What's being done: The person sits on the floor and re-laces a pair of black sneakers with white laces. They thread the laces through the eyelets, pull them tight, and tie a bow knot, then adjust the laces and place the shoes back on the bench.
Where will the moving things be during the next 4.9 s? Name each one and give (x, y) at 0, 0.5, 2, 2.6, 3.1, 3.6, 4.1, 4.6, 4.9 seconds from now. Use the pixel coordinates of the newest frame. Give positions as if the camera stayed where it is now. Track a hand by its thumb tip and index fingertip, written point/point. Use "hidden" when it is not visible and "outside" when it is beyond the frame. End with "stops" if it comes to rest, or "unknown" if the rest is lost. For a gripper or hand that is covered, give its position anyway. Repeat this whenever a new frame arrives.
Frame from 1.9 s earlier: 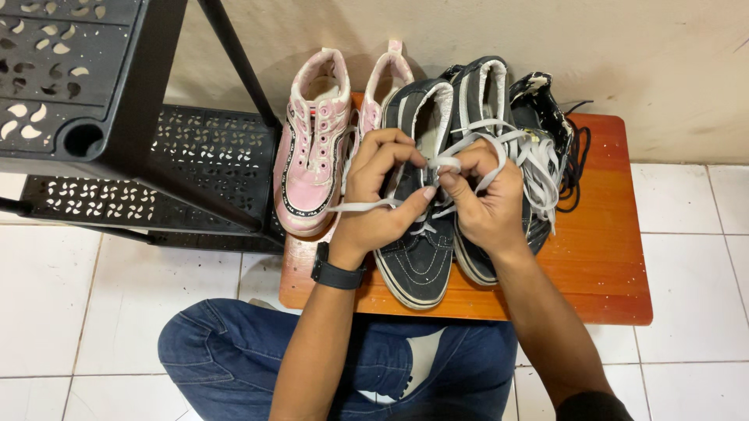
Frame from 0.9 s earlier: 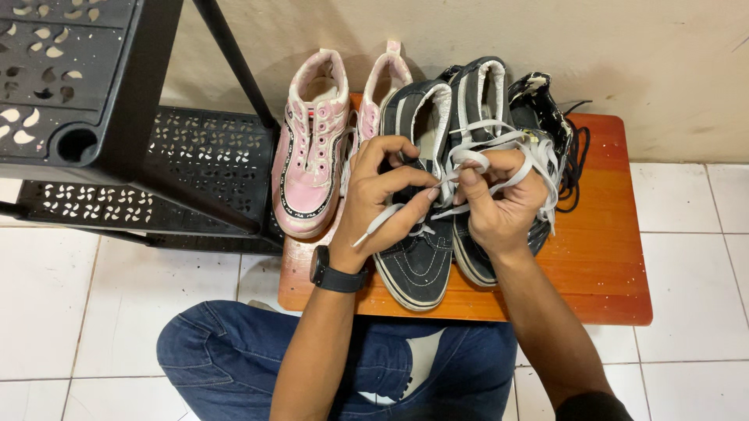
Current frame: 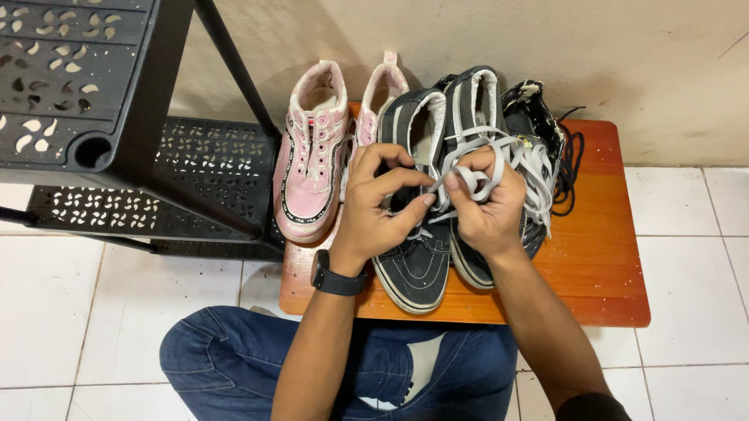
white shoelace: (449, 186) (441, 199) (443, 192) (439, 188) (431, 189) (450, 186) (440, 201) (443, 193) (444, 191)
left hand: (429, 202)/(426, 182) (423, 194)/(421, 181) (428, 194)/(422, 184) (405, 210)/(415, 175) (399, 203)/(405, 182) (411, 218)/(418, 202) (418, 223)/(417, 208) (418, 223)/(411, 219) (429, 221)/(421, 210)
right hand: (447, 175)/(459, 176) (422, 206)/(427, 187) (424, 200)/(433, 164) (431, 193)/(446, 166) (422, 191)/(434, 185) (443, 181)/(470, 142) (437, 213)/(424, 175) (445, 194)/(442, 177) (442, 189)/(437, 177)

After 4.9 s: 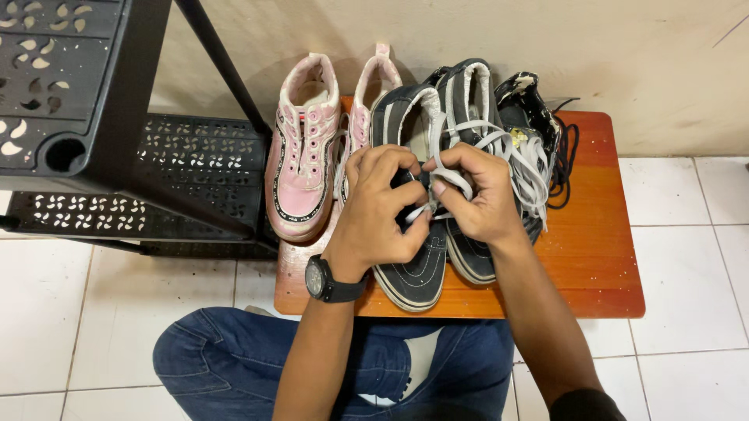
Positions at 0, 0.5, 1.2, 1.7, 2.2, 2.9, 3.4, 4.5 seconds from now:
left hand: (425, 216)/(417, 205) (423, 210)/(420, 193) (417, 188)/(403, 183) (419, 211)/(421, 193) (420, 226)/(428, 190) (420, 223)/(422, 197) (420, 178)/(416, 180) (384, 178)/(383, 165)
right hand: (438, 183)/(433, 171) (435, 176)/(436, 168) (439, 167)/(436, 164) (440, 166)/(436, 164) (442, 173)/(442, 169) (448, 169)/(448, 166) (453, 165)/(452, 165) (448, 161)/(451, 166)

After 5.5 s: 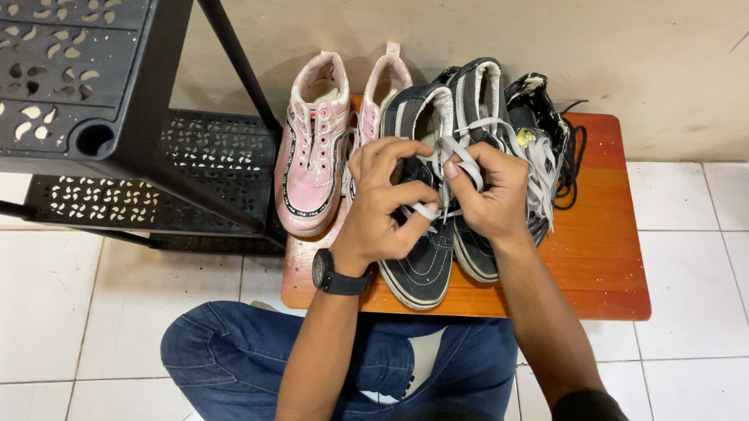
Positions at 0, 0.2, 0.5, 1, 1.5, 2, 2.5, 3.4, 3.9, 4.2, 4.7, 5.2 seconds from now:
white shoelace: (445, 182) (445, 183) (443, 183) (439, 183) (442, 182) (437, 183) (431, 181) (420, 188) (433, 186) (427, 183) (412, 181) (412, 192)
left hand: (433, 213)/(434, 202) (428, 231)/(435, 210) (430, 190)/(429, 192) (398, 169)/(400, 171) (424, 214)/(425, 202) (422, 194)/(422, 183) (404, 171)/(402, 165) (402, 170)/(398, 164) (429, 199)/(429, 175) (432, 186)/(423, 181) (428, 186)/(421, 173) (418, 175)/(414, 169)
right hand: (448, 165)/(453, 170) (449, 164)/(453, 167) (447, 164)/(452, 170) (444, 166)/(449, 171) (444, 166)/(449, 171) (449, 181)/(441, 169) (445, 169)/(444, 170) (425, 210)/(428, 182) (442, 170)/(443, 163) (451, 170)/(448, 154) (435, 176)/(439, 168) (439, 185)/(441, 166)

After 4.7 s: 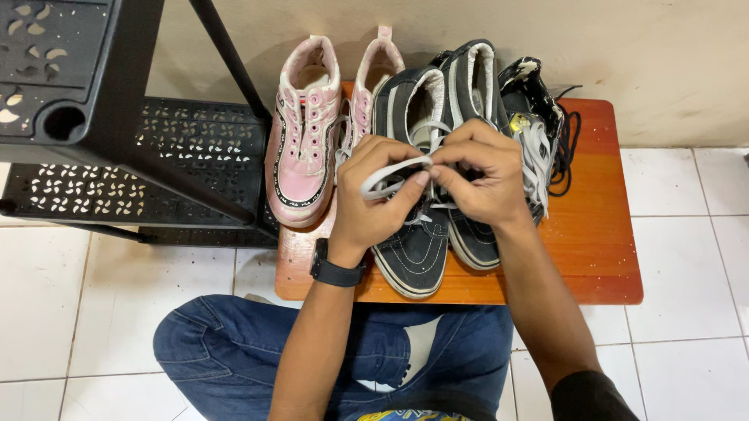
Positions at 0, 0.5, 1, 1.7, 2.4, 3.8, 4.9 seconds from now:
white shoelace: (407, 171) (407, 181) (427, 188) (416, 199) (401, 209) (412, 212) (426, 200)
left hand: (423, 175)/(416, 162) (413, 164)/(409, 158) (402, 171)/(409, 155) (414, 205)/(422, 153) (415, 194)/(394, 191) (402, 204)/(398, 193) (409, 207)/(408, 194)
right hand: (430, 166)/(434, 157) (435, 175)/(436, 155) (441, 143)/(452, 136) (433, 199)/(443, 190) (422, 213)/(417, 197) (422, 217)/(422, 186) (440, 169)/(446, 168)

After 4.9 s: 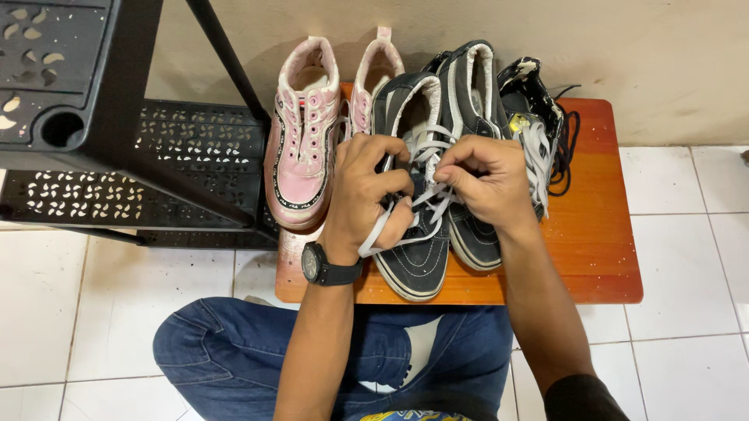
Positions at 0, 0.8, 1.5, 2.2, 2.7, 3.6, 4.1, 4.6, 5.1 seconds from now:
white shoelace: (424, 201) (417, 201) (417, 200) (431, 193) (433, 200) (435, 205) (430, 215) stops
left hand: (406, 208)/(405, 195) (430, 189)/(421, 179) (422, 185)/(421, 171) (423, 186)/(422, 174) (421, 186)/(420, 166) (427, 184)/(424, 163) (426, 189)/(427, 170) stops
right hand: (437, 170)/(443, 169) (417, 196)/(424, 186) (415, 203)/(422, 182) (435, 190)/(437, 172) (439, 164)/(445, 163) (441, 163)/(449, 162) (423, 206)/(427, 185) (430, 176)/(438, 173) (424, 203)/(428, 185)

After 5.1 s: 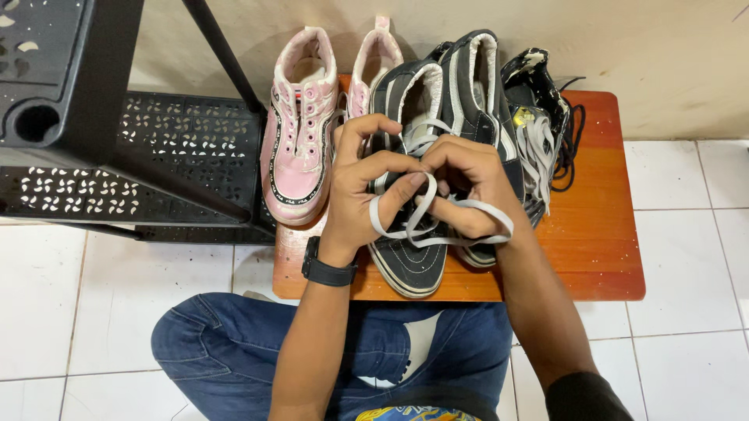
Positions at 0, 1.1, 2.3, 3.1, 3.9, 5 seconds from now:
white shoelace: (426, 213) (430, 214) (422, 216) (423, 220) (432, 221) (435, 226)
left hand: (424, 180)/(421, 168) (425, 186)/(423, 172) (424, 180)/(418, 164) (421, 180)/(419, 167) (424, 187)/(427, 170) (410, 206)/(415, 197)
right hand: (423, 199)/(427, 180) (414, 195)/(425, 183) (419, 181)/(426, 177) (410, 197)/(421, 184) (417, 197)/(435, 179) (437, 198)/(445, 194)

